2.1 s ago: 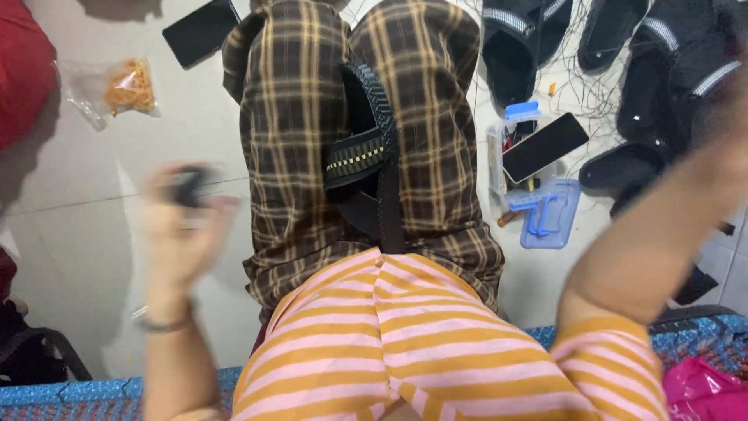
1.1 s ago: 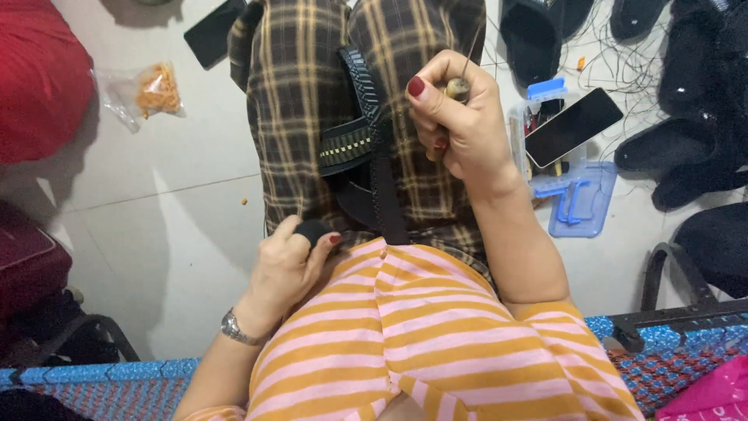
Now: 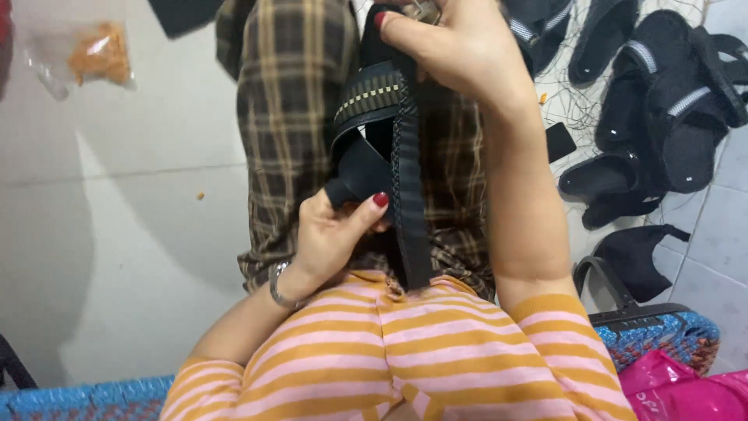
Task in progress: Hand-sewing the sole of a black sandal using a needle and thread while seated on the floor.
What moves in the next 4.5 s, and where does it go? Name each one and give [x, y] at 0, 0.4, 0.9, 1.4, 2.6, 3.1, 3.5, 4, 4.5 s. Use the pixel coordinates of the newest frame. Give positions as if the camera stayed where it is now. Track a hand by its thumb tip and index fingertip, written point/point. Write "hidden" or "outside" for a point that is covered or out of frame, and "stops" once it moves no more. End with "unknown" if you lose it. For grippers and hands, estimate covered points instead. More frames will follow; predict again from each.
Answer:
black sandal with studded strap: [380, 134] [391, 139] [382, 111] [382, 138] [391, 137] [384, 135] [389, 138] [386, 144] [371, 150]
wooden-handled sewing awl: [423, 9] [428, 22] [425, 20] [445, 99] [461, 153] [420, 159] [417, 155] [414, 160] [653, 231]
left hand: [380, 204]/[382, 197] [383, 215]/[386, 206] [375, 193]/[375, 181] [334, 203]/[335, 191] [388, 120]/[383, 86] [395, 111]/[381, 76] [393, 115]/[381, 81] [385, 123]/[378, 91] [360, 261]/[369, 251]
right hand: [390, 23]/[391, 9] [390, 42]/[376, 15] [395, 30]/outside [411, 106]/[397, 79] [418, 144]/[450, 85] [422, 157]/[420, 167] [419, 154]/[418, 167] [418, 158]/[414, 175] outside

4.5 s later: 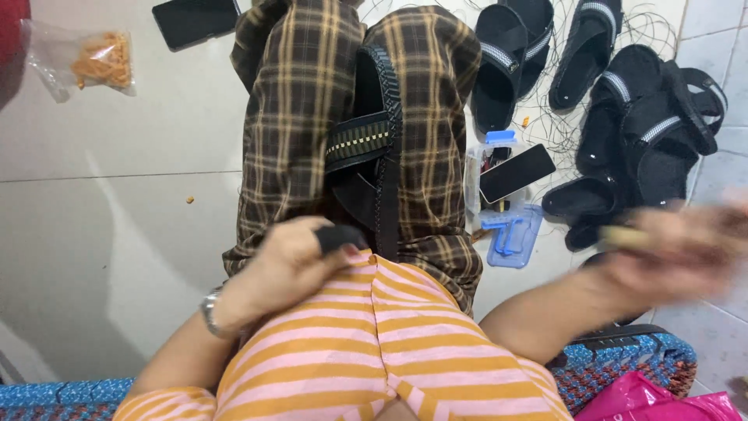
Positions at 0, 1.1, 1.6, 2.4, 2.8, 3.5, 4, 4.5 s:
wooden-handled sewing awl: [629, 239] hidden [583, 173] hidden hidden [435, 168] [435, 165] [393, 153]
black sewing thread: hidden [374, 237] hidden hidden hidden hidden hidden [208, 98]
left hand: [348, 259]/[359, 248] [325, 223]/[353, 205] [163, 129]/[132, 96] [368, 172]/[359, 166] [159, 17]/[142, 3] [372, 146]/[334, 144] [382, 143]/[343, 141] [309, 134]/[318, 113]
right hand: [741, 248]/outside [398, 224]/[396, 212] [558, 169]/[575, 130] [535, 205]/[550, 186] [503, 211]/[491, 169] [443, 188]/[402, 147] [444, 200]/[414, 145] [421, 192]/[399, 145]

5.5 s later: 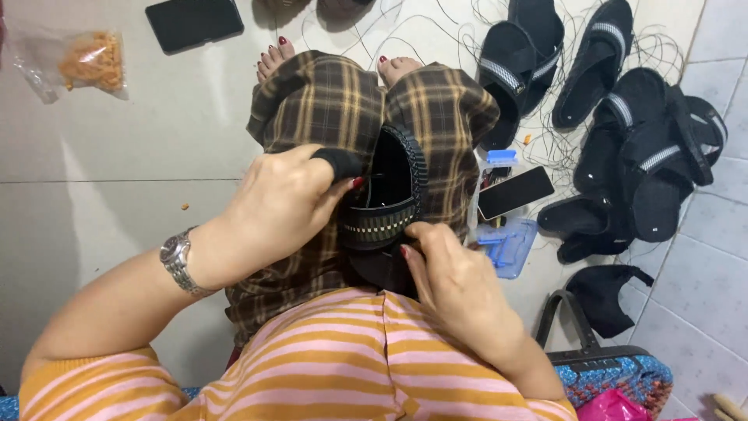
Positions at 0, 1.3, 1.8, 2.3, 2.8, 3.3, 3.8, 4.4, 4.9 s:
black sandal with studded strap: [383, 210] [385, 217] [385, 217] [379, 199] [379, 196] [382, 193] [381, 192] [382, 189] [378, 200]
wooden-handled sewing awl: hidden [429, 252] [434, 243] [439, 234] [436, 226] [440, 225] [440, 223] [441, 221] [455, 236]
black sewing thread: [373, 185] [370, 190] [226, 115] hidden hidden hidden hidden hidden hidden
left hand: [342, 182]/[329, 184] [336, 174]/[349, 160] [177, 87]/[164, 87] [329, 188]/[275, 213] [332, 186]/[286, 206] [338, 184]/[291, 203] [334, 184]/[292, 202] [337, 181]/[295, 198] [331, 220]/[274, 228]
right hand: [410, 251]/[414, 225] [427, 240]/[426, 230] [733, 283]/outside [406, 223]/[415, 200] [409, 214]/[414, 197] [411, 213]/[418, 195] [410, 210]/[417, 191] [412, 210]/[419, 193] [426, 223]/[424, 210]

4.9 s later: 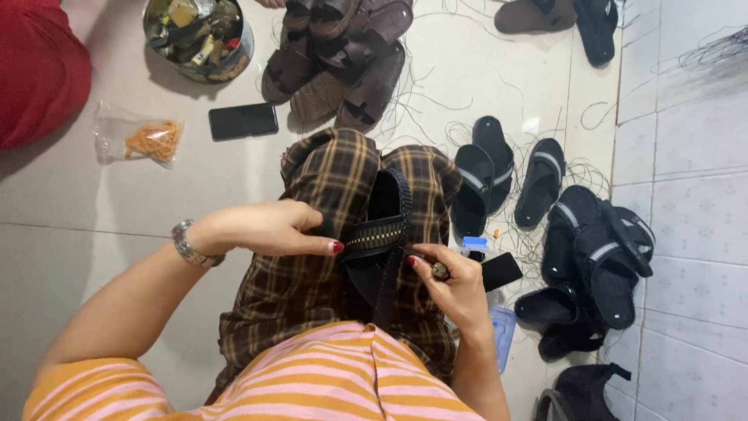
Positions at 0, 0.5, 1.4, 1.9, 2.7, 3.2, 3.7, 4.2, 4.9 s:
black sandal with studded strap: [378, 237] [375, 238] [387, 209] [393, 227] [400, 243] [400, 243] [400, 243] [389, 247] [399, 244]
wooden-handled sewing awl: [441, 270] [433, 272] [421, 202] [428, 223] [481, 258] [467, 260] [446, 262] [412, 267] [420, 261]
left hand: [339, 244]/[293, 246] [329, 165]/[354, 168] [369, 255]/[370, 256] [347, 280]/[348, 271] [278, 155]/[285, 147] [303, 175]/[309, 157] [407, 236]/[440, 221] [398, 226]/[420, 206] [419, 226]/[409, 198]
right hand: [416, 258]/[414, 248] [401, 252]/[402, 261] [414, 189]/[426, 148] [413, 209]/[432, 168] [466, 272]/[471, 265] [449, 287]/[450, 279] [448, 303]/[438, 270] [431, 290]/[415, 260] [432, 294]/[423, 256]

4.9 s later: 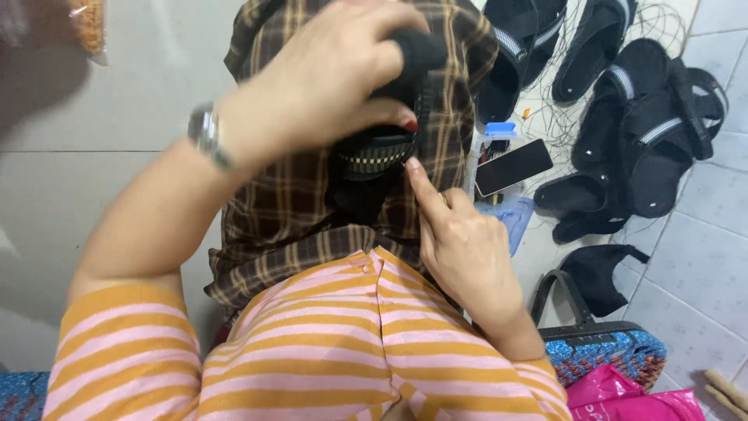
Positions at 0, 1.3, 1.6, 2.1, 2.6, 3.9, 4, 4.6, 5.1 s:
black sandal with studded strap: [380, 146] [377, 129] [379, 133] [384, 130] [370, 124] [374, 122] [377, 122] [356, 121] [356, 121]
wooden-handled sewing awl: [409, 167] hidden hidden hidden hidden hidden hidden [456, 228] hidden
black sewing thread: hidden hidden hidden hidden hidden [368, 142] [372, 147] [326, 96] [332, 128]
left hand: [406, 120]/[389, 76] [347, 187]/[344, 178] [343, 196]/[341, 189] [345, 189]/[348, 179] [351, 191]/[349, 179] [344, 136]/[319, 131] [342, 147]/[324, 140] [285, 93]/[312, 60] [310, 130]/[321, 108]
right hand: [425, 209]/[414, 161] [401, 178]/[391, 179] [422, 203]/[405, 177] [435, 206]/[412, 178] [406, 188]/[388, 166] [390, 195]/[400, 173] [392, 194]/[402, 173] [426, 243]/[430, 222] [410, 218]/[417, 214]

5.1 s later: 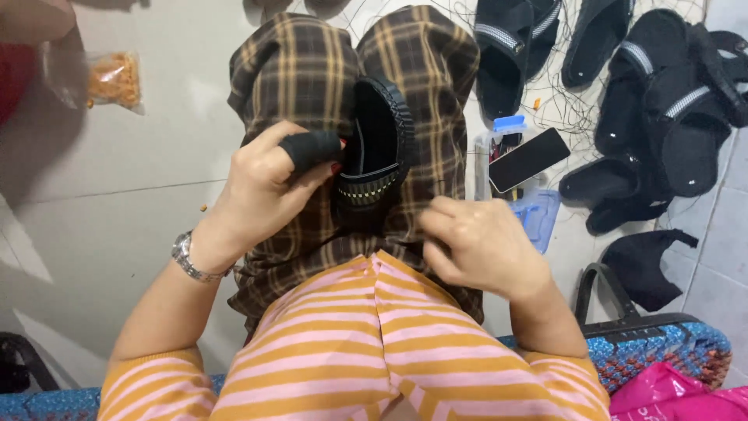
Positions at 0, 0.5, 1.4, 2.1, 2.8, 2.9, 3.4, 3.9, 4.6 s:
black sewing thread: [348, 164] [165, 126] [374, 173] hidden hidden hidden hidden hidden hidden
left hand: [328, 169]/[336, 148] [62, 101]/[45, 114] [320, 100]/[356, 107] [345, 197]/[342, 167] [366, 219]/[367, 219] [363, 218]/[364, 217] [363, 223]/[368, 218] [365, 214]/[373, 211] [365, 216]/[373, 208]
right hand: [433, 238]/[439, 233] [676, 178]/[676, 177] [392, 186]/[393, 193] [423, 220]/[402, 183] [419, 213]/[398, 192] [418, 210]/[397, 190] [414, 214]/[391, 192] [408, 213]/[393, 195] [411, 208]/[400, 188]

